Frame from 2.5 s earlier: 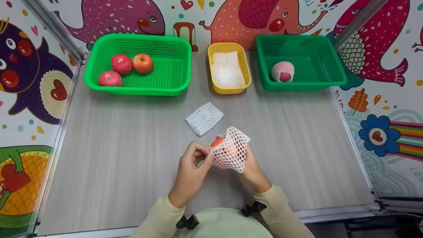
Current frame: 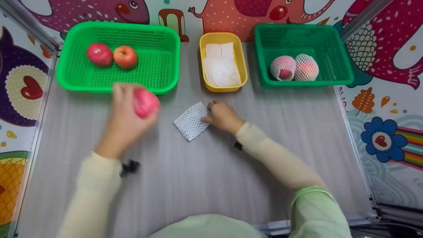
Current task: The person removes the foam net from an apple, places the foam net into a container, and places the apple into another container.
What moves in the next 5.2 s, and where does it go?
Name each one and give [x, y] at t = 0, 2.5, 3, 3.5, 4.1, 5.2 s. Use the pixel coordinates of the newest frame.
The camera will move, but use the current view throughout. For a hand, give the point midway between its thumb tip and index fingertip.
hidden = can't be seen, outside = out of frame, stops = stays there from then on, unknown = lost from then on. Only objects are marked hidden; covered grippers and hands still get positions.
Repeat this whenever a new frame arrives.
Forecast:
pink-red apple: [145, 104] [227, 166] [210, 145] [314, 58] [294, 49] [294, 49]
white foam net: [193, 121] [229, 167] [216, 146] [313, 57] [295, 48] [295, 48]
red-yellow apple: [126, 57] [126, 57] [126, 57] [126, 57] [132, 61] [227, 195]
white foam net: [223, 71] [223, 71] [223, 71] [223, 71] [218, 71] [221, 148]
left hand: [149, 101] [216, 169] [212, 144] [146, 61] [133, 56] [237, 193]

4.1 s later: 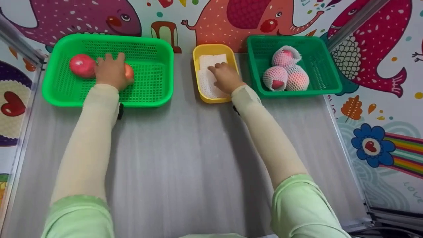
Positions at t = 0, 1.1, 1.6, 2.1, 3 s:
red-yellow apple: [124, 74] [230, 219] [193, 192] [210, 185] [220, 186]
white foam net: [213, 82] [222, 166] [225, 170] [229, 175] [227, 180]
left hand: [125, 68] [241, 209] [207, 189] [220, 196] [209, 183]

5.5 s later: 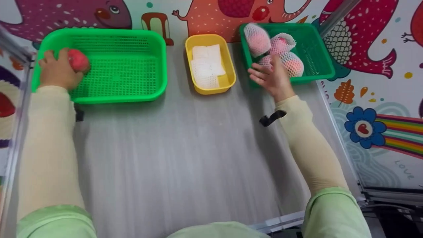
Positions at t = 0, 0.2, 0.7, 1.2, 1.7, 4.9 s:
red-yellow apple: [258, 42] [259, 52] stops
white foam net: [257, 40] [257, 49] stops
deep red apple: [76, 61] [78, 60] [91, 58] [216, 164] [229, 211] [237, 206]
white foam net: [206, 74] [206, 74] [205, 74] [211, 111] [225, 151] [238, 182]
left hand: [75, 62] [77, 64] [86, 59] [225, 160] [233, 186] [221, 194]
right hand: [266, 58] [232, 61] [200, 69] [225, 96] [238, 162] unknown

